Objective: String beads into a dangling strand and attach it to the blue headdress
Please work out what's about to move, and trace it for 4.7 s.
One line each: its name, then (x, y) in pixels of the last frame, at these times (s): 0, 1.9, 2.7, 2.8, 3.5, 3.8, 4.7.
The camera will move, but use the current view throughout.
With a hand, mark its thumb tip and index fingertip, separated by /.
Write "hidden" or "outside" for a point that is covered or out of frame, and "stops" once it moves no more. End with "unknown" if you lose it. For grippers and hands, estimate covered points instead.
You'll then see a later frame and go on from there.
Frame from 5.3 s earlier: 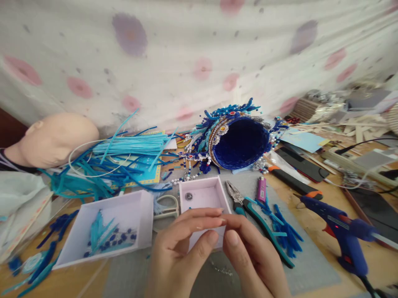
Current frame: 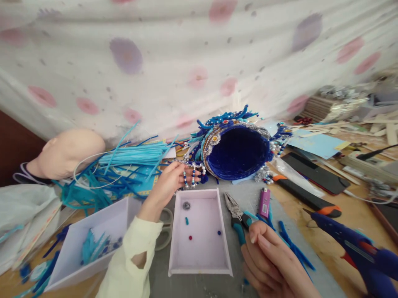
thin beading wire with strung beads: (251, 227) hidden hidden (258, 262) (233, 252) (223, 248) (207, 257)
small white pearl bead: hidden hidden hidden hidden hidden (188, 223) (184, 243)
left hand: (187, 164)/(187, 166) (210, 234)/(217, 239) (205, 237)/(207, 240) (206, 238)/(208, 242) (202, 218)/(208, 220) (189, 220)/(185, 211) (182, 238)/(183, 226)

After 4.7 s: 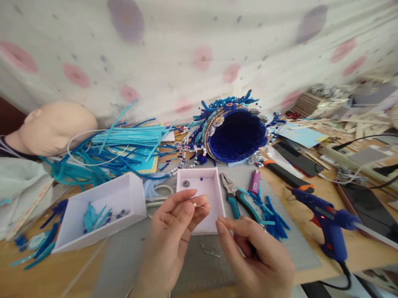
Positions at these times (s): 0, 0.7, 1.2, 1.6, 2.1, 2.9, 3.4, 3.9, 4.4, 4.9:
thin beading wire with strung beads: (213, 217) (208, 220) (210, 232) (219, 244) (238, 237) (261, 229) (234, 208) (212, 225) (206, 232) (208, 231)
small white pearl bead: hidden hidden hidden hidden hidden hidden hidden (178, 206) (174, 215) (175, 215)
left hand: (193, 201)/(192, 192) (200, 208)/(197, 205) (201, 214)/(201, 222) (201, 218)/(203, 234) (199, 182)/(201, 188) (195, 182)/(200, 187) (201, 181)/(198, 184) (175, 197)/(184, 210) (170, 201)/(175, 229) (171, 201)/(177, 229)
right hand: (221, 225)/(217, 227) (215, 224)/(209, 229) (221, 244)/(207, 238) (229, 249)/(220, 259) (260, 206)/(251, 222) (257, 195)/(252, 205) (237, 203)/(236, 213) (216, 230)/(213, 245) (205, 236)/(207, 253) (207, 233)/(208, 251)

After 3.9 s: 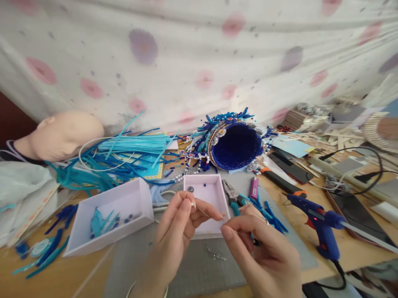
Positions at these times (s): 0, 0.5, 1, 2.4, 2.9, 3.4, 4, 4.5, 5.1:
thin beading wire with strung beads: (223, 222) (219, 227) (220, 227) (228, 222) (246, 217) (247, 208) (233, 257) (254, 222) (244, 210)
small white pearl bead: (193, 204) (189, 213) (190, 213) hidden (243, 211) hidden hidden hidden hidden
left hand: (191, 197)/(199, 208) (184, 200)/(192, 225) (185, 201)/(193, 225) (215, 199)/(200, 224) (234, 199)/(221, 213) (243, 205)/(252, 212) (222, 214)/(223, 228) (206, 184)/(211, 185) (201, 190)/(206, 192)
right hand: (226, 226)/(225, 238) (218, 230)/(220, 245) (219, 228)/(220, 244) (234, 216)/(233, 234) (259, 215)/(249, 230) (257, 213)/(249, 229) (239, 232)/(231, 259) (258, 207)/(249, 208) (255, 196)/(245, 201)

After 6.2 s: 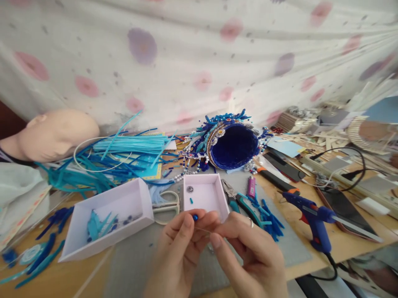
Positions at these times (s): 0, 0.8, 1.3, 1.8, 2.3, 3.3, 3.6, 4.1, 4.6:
thin beading wire with strung beads: (206, 232) (210, 225) (211, 226) (214, 238) (215, 229) (265, 214) (266, 215) (236, 211) (199, 214)
round blue bead: (195, 218) (194, 214) (198, 219) (202, 232) hidden hidden hidden hidden hidden
left hand: (193, 214)/(199, 211) (193, 212)/(201, 208) (196, 217)/(203, 214) (200, 226)/(211, 235) (206, 222)/(221, 225) (211, 189)/(212, 190) (207, 188)/(209, 194) (208, 181)/(213, 189) (190, 198)/(197, 207)
right hand: (212, 233)/(212, 247) (216, 228)/(213, 240) (217, 227)/(218, 242) (217, 231)/(221, 251) (220, 229)/(224, 249) (274, 206)/(264, 217) (274, 207)/(264, 217) (243, 211)/(238, 221) (207, 222)/(200, 231)

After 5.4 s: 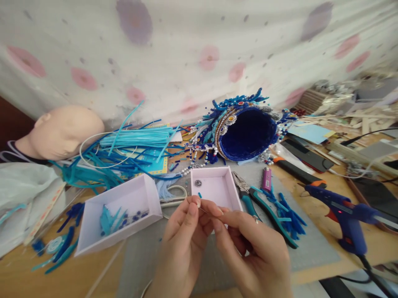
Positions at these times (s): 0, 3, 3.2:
thin beading wire with strung beads: (210, 214) hidden (233, 229)

